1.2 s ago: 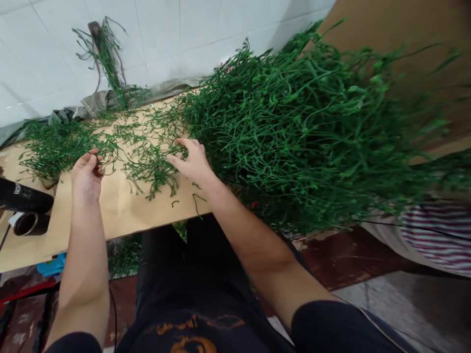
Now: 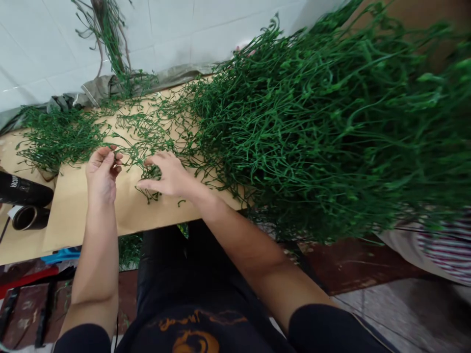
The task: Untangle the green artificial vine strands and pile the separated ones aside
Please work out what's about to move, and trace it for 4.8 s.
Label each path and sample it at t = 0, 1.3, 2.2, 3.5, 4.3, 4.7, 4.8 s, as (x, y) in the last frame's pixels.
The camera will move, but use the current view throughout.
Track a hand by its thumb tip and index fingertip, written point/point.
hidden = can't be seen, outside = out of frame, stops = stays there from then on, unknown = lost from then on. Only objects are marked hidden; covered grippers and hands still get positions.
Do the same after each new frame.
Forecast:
tangled clump of green vine strands: (149, 165) (140, 164) (152, 162) (148, 169) (148, 146) (155, 155) (155, 155)
left hand: (119, 151)/(110, 155) (133, 165)/(133, 176) (178, 197)/(181, 203) (105, 128)/(109, 142) (78, 103)/(90, 118) (82, 105)/(95, 126) (74, 115)/(89, 126)
right hand: (137, 181)/(144, 168) (144, 168)/(142, 162) (134, 135)/(143, 137) (120, 140)/(121, 121) (121, 171)/(127, 168) (127, 172)/(135, 184) (127, 186)/(136, 197)

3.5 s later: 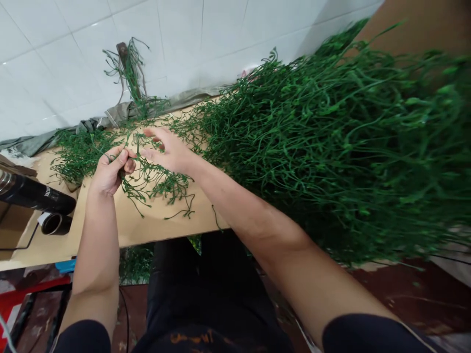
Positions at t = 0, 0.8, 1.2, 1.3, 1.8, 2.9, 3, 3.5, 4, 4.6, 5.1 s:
tangled clump of green vine strands: (163, 180) (163, 161) (170, 168) stops
small bunch of green vine strands: (131, 169) (126, 166) (130, 167) (134, 169) (132, 167) (141, 159) (138, 157) (122, 161) (138, 157) (142, 165) (143, 167)
left hand: (128, 146)/(130, 157) (108, 126)/(116, 138) (110, 127)/(119, 143) (102, 135)/(114, 143) (114, 129)/(124, 143) (122, 135)/(129, 139) (122, 136)/(129, 140) (93, 141)/(100, 150) (121, 138)/(131, 145) (127, 140)/(136, 139) (133, 143)/(143, 139)
right hand: (139, 155)/(140, 139) (139, 182)/(144, 179) (144, 183)/(150, 194) (144, 195)/(151, 205) (162, 174)/(164, 185) (140, 168)/(146, 157) (140, 170)/(145, 167) (159, 192)/(169, 203) (137, 168)/(147, 165) (145, 180)/(153, 176) (146, 165)/(151, 175)

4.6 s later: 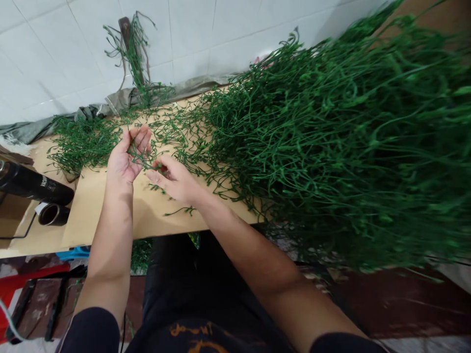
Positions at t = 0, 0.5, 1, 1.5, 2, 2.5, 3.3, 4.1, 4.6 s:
small bunch of green vine strands: (141, 157) (142, 160) (141, 166) (136, 154) (147, 156) (148, 160) (137, 156) (118, 159) (131, 159)
left hand: (126, 129)/(136, 129) (132, 133)/(143, 129) (135, 139)/(136, 141) (113, 137)/(117, 136) (133, 139)/(141, 128) (134, 141)/(140, 132) (120, 136)/(126, 122) (93, 137)/(98, 126) (103, 126)/(119, 124)
right hand: (144, 173)/(152, 170) (146, 158)/(151, 169) (159, 189)/(171, 199) (200, 142)/(189, 160) (149, 171)/(156, 178) (159, 185)/(167, 197) (145, 172)/(153, 165) (161, 192)/(169, 206) (145, 161)/(150, 149)

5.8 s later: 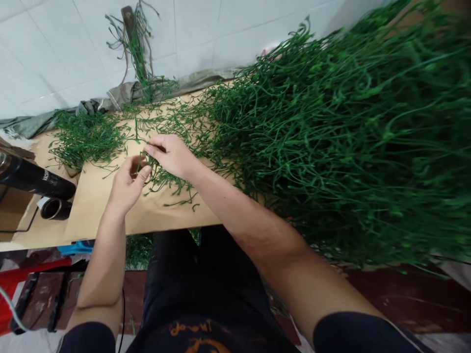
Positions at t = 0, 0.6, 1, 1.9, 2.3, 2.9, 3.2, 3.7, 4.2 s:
tangled clump of green vine strands: (166, 173) (172, 174) (175, 170) (189, 164) (181, 167) (187, 163) (188, 164) (178, 161) (178, 162)
right hand: (142, 148)/(156, 156) (143, 141)/(149, 149) (187, 94)/(181, 115) (167, 104)/(175, 116) (158, 102)/(166, 112) (170, 75)/(178, 96) (179, 69)/(180, 96) (174, 95)/(173, 108) (210, 62)/(206, 79)

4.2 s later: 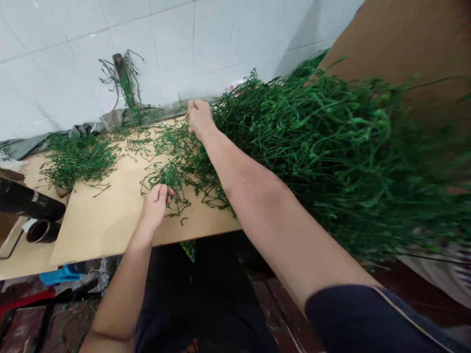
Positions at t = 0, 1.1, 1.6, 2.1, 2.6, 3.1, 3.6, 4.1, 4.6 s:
tangled clump of green vine strands: (166, 180) (162, 182) (161, 183) (165, 182) (165, 179) (165, 184) (167, 180) (162, 175) (168, 165)
single green vine strand: hidden (132, 166) (148, 221) (148, 221) hidden hidden hidden hidden hidden
left hand: (172, 189)/(175, 199) (134, 147)/(132, 149) (129, 164)/(110, 143) (140, 165)/(137, 170) (119, 147)/(116, 154) (163, 188)/(162, 188) (169, 200)/(167, 209) (166, 190)/(167, 206) (192, 216)/(183, 236)
right hand: (189, 99)/(186, 112) (159, 157)/(159, 159) (154, 155)/(146, 156) (164, 147)/(159, 140) (166, 205)/(159, 205) (155, 157)/(158, 173) (169, 151)/(171, 158) (162, 149)/(162, 152) (173, 136)/(172, 140)

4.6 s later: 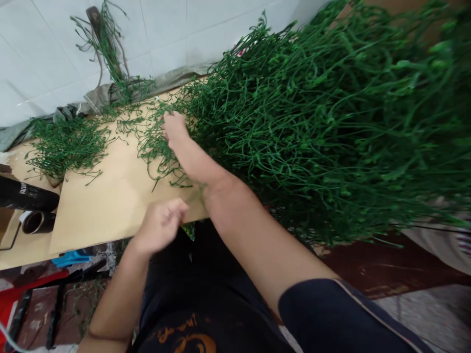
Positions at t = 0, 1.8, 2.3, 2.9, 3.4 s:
tangled clump of green vine strands: (160, 147) (145, 159) (155, 150) (159, 137) (162, 139)
left hand: (184, 200)/(176, 221) (138, 170)/(142, 180) (146, 168)/(149, 177) (160, 184)/(160, 195) (136, 194)/(131, 204)
right hand: (164, 112)/(163, 117) (139, 142)/(149, 141) (157, 154)/(157, 152) (155, 138)/(163, 138) (154, 143)/(161, 138)

